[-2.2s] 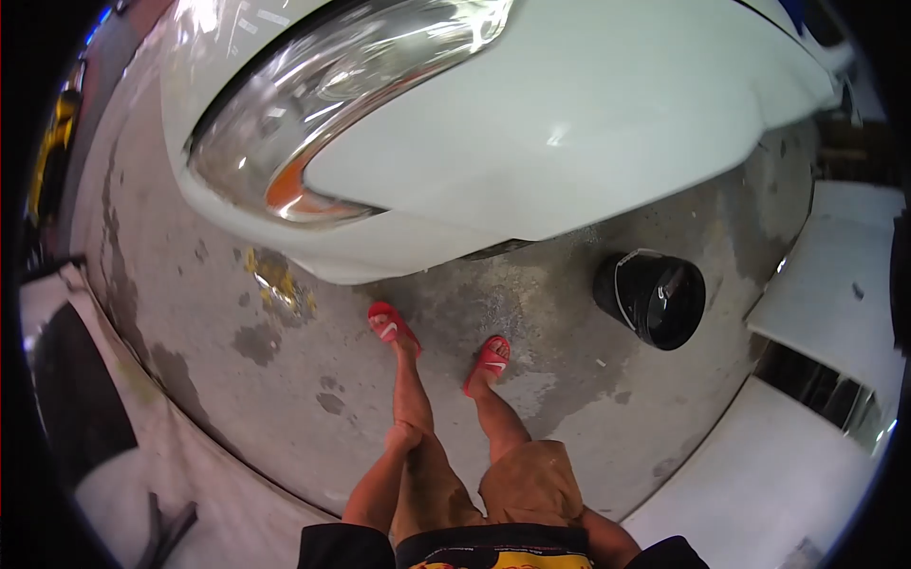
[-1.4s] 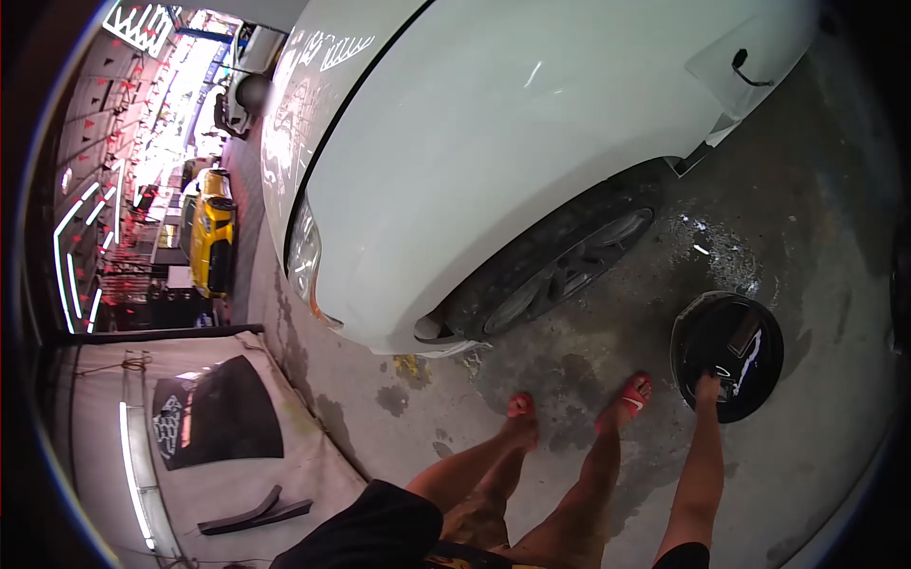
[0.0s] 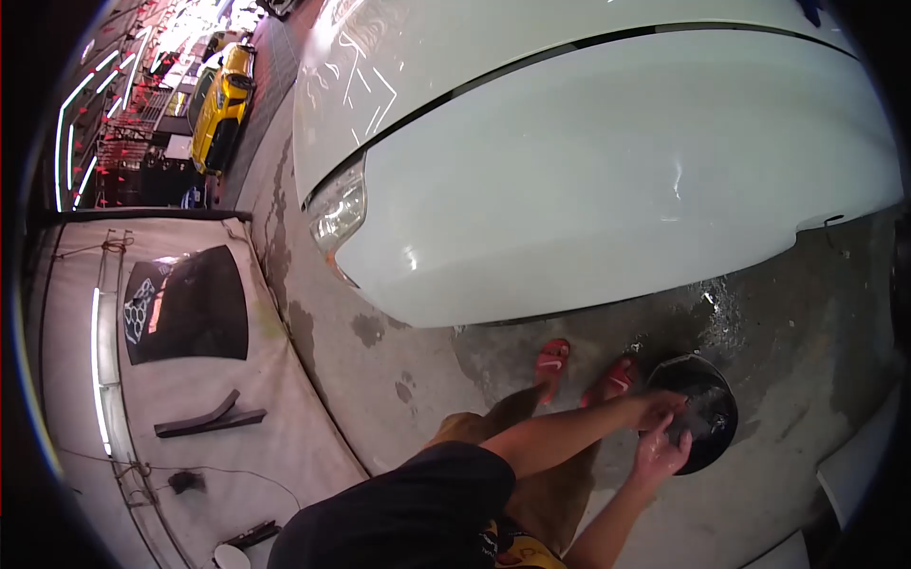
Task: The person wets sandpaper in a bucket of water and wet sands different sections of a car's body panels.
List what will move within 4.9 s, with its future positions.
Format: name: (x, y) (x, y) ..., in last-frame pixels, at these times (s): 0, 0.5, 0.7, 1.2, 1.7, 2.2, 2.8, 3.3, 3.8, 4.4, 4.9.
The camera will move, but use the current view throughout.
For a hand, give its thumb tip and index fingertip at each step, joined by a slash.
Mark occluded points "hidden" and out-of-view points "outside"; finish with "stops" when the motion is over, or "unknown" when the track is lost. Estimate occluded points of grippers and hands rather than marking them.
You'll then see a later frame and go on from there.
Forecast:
dark gray sandpaper sheet: (686, 424) (813, 155) (623, 191) (584, 186) (505, 196) (405, 192) (408, 183) (430, 262) (714, 432) (667, 424) (616, 414)
left hand: (685, 392)/(691, 409) (711, 236)/(716, 207) (571, 288)/(567, 230) (372, 284)/(359, 282) (372, 285)/(355, 278) (372, 285)/(354, 278) (369, 284)/(354, 278) (384, 285)/(365, 276) (697, 319)/(717, 272) (586, 443)/(593, 434) (606, 345)/(622, 359)
right hand: (686, 434)/(686, 409) (821, 170)/(798, 156) (602, 212)/(628, 138) (601, 228)/(553, 144) (531, 234)/(473, 175) (429, 218)/(383, 171) (438, 191)/(393, 140) (455, 274)/(427, 206) (718, 435)/(715, 423) (667, 427)/(665, 422) (634, 423)/(624, 399)

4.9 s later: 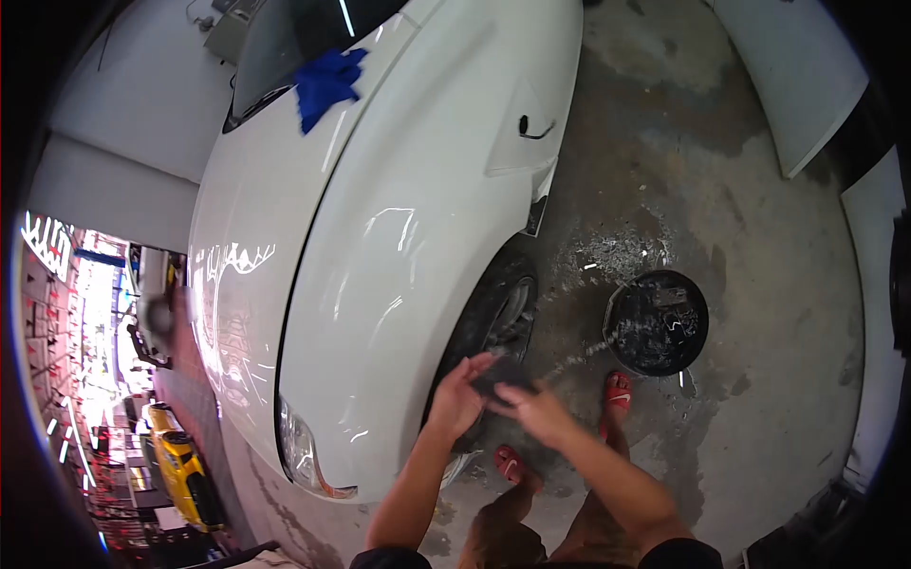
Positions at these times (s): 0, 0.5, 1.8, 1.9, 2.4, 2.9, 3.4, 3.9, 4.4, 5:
dark gray sandpaper sheet: (501, 381) (338, 450) (373, 454) (376, 438) (417, 389) (394, 459) (391, 439) (418, 333) (487, 234) (522, 216)
left hand: (464, 363)/(487, 359) (277, 451)/(287, 435) (355, 330)/(361, 311) (355, 329)/(362, 310) (354, 331)/(362, 313) (357, 329)/(363, 308) (354, 330)/(361, 310) (356, 328)/(360, 303) (360, 333)/(364, 302) (360, 338)/(364, 302)
right hand: (512, 372)/(499, 371) (347, 448)/(328, 420) (374, 445)/(381, 419) (376, 436)/(389, 411) (396, 405)/(436, 391) (379, 457)/(413, 449) (379, 437)/(420, 421) (406, 332)/(449, 303) (481, 228)/(507, 224) (521, 203)/(529, 216)

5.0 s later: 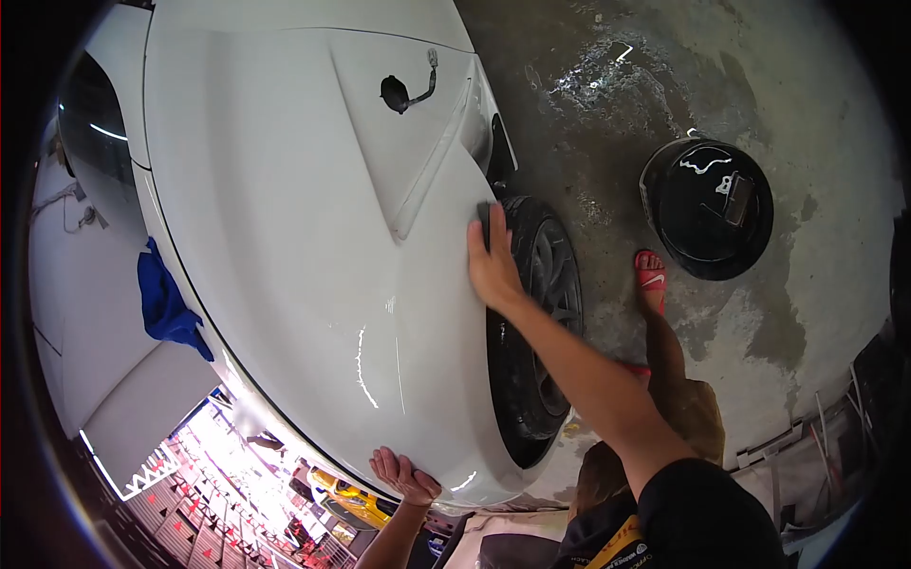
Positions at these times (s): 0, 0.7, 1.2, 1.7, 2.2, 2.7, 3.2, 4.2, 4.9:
dark gray sandpaper sheet: (485, 223) (448, 159) (408, 289) (405, 413) (422, 447) (430, 474) (387, 431) (478, 162) (704, 200)
left hand: (421, 472)/(400, 454) (420, 473)/(404, 455) (417, 470)/(403, 453) (402, 474)/(395, 458) (383, 493)/(368, 489) (378, 509)/(360, 488) (386, 505)/(373, 484) (446, 468)/(432, 454) (442, 466)/(430, 454)
right hand: (473, 219)/(495, 203) (432, 189)/(455, 151) (394, 315)/(418, 255) (419, 428)/(401, 389) (429, 456)/(417, 442) (448, 485)/(429, 474) (399, 440)/(395, 424) (466, 193)/(489, 164) (702, 195)/(706, 187)

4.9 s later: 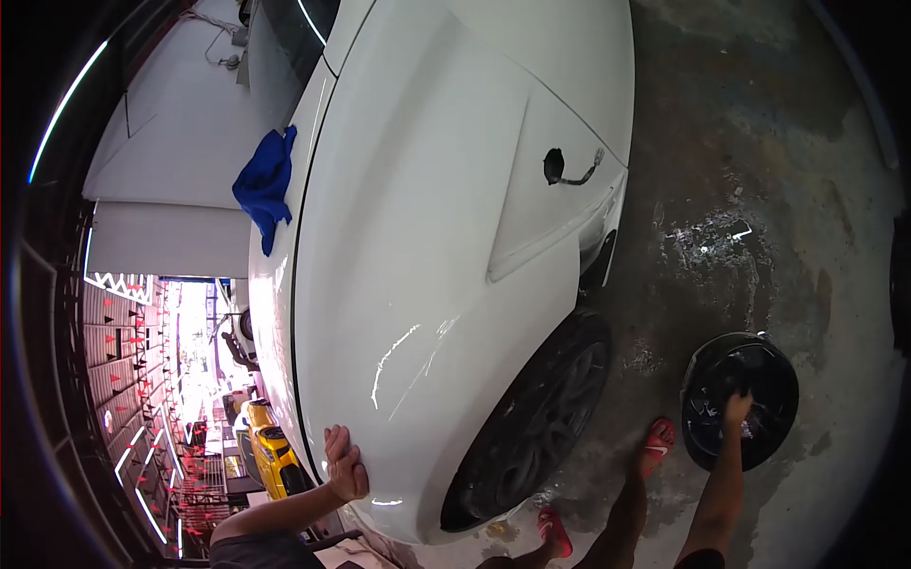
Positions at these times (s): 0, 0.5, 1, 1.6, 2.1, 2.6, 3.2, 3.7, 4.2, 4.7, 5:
dark gray sandpaper sheet: (737, 391) (665, 454) (314, 440) (310, 448) (319, 477) (320, 489) (320, 490) (322, 493) (304, 457) (298, 437) (302, 454)
left hand: (358, 466)/(357, 449) (351, 461)/(351, 444) (352, 497)/(330, 468) (358, 525)/(357, 528) stops
right hand: (738, 385)/(745, 380) (664, 428)/(658, 428) (320, 460)/(310, 422) (315, 445)/(299, 435) (313, 464)/(302, 459) (326, 488)/(304, 477) (329, 497)/(303, 479) (323, 492)/(303, 479) (300, 444)/(284, 440) (296, 421)/(280, 421) (300, 435)/(281, 431)

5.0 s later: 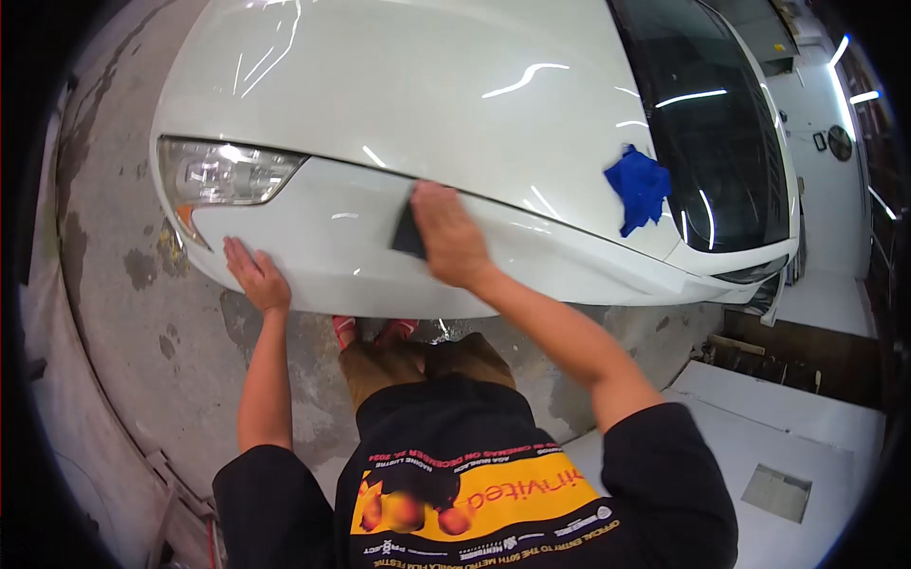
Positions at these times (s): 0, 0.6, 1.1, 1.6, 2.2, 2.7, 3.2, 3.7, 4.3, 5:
dark gray sandpaper sheet: (411, 229) (567, 266) (627, 290) (659, 303) (648, 280) (675, 276) (672, 290) (681, 294) (667, 292) (671, 296)
left hand: (258, 252)/(234, 237) (493, 240)/(468, 210) (555, 293)/(547, 268) (581, 296)/(576, 274) (462, 231)/(428, 242) (457, 235)/(431, 239) (457, 234)/(440, 238) (462, 233)/(445, 237) (459, 231)/(430, 238) (467, 231)/(433, 241)
right hand: (447, 238)/(433, 198) (578, 270)/(574, 242) (628, 288)/(631, 267) (655, 309)/(665, 287) (648, 280)/(668, 282) (667, 275)/(682, 279) (675, 303)/(688, 285) (675, 310)/(691, 286) (665, 303)/(682, 280) (664, 298)/(683, 286)

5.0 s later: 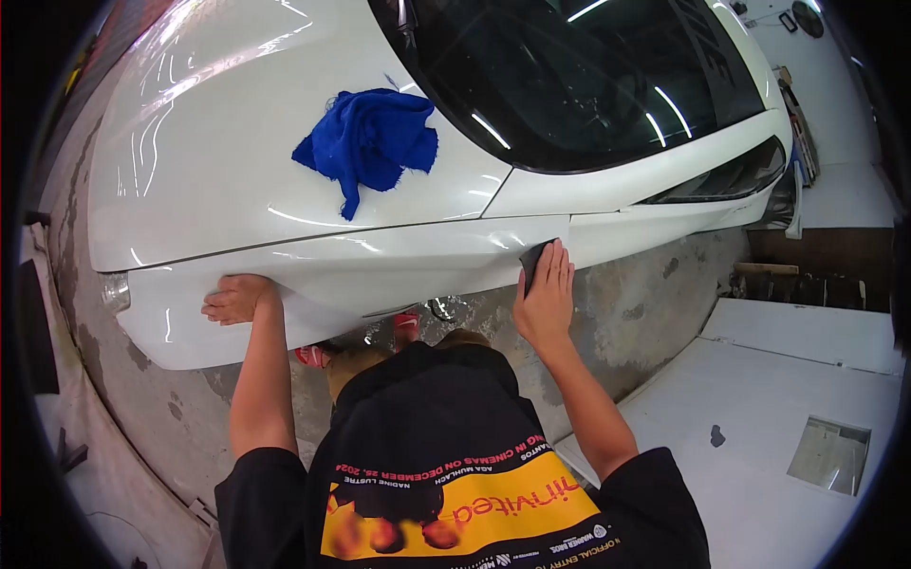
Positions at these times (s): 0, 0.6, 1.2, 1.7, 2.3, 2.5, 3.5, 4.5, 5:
dark gray sandpaper sheet: (534, 263) (543, 245) (484, 271) (433, 313) (360, 437) (362, 432) (308, 322) (450, 291) (471, 288)
left hand: (219, 282)/(206, 298) (221, 281)/(209, 297) (220, 281)/(205, 300) (263, 315)/(242, 311) (361, 445)/(360, 428) (365, 431)/(357, 438) (342, 306)/(315, 321) (450, 282)/(425, 304) (485, 276)/(465, 297)
right hand: (522, 269)/(554, 240) (530, 257)/(559, 229) (487, 277)/(471, 240) (440, 309)/(406, 284) (363, 437)/(374, 428) (367, 425)/(368, 421) (349, 393)/(345, 393) (381, 296)/(372, 293) (379, 293)/(371, 288)

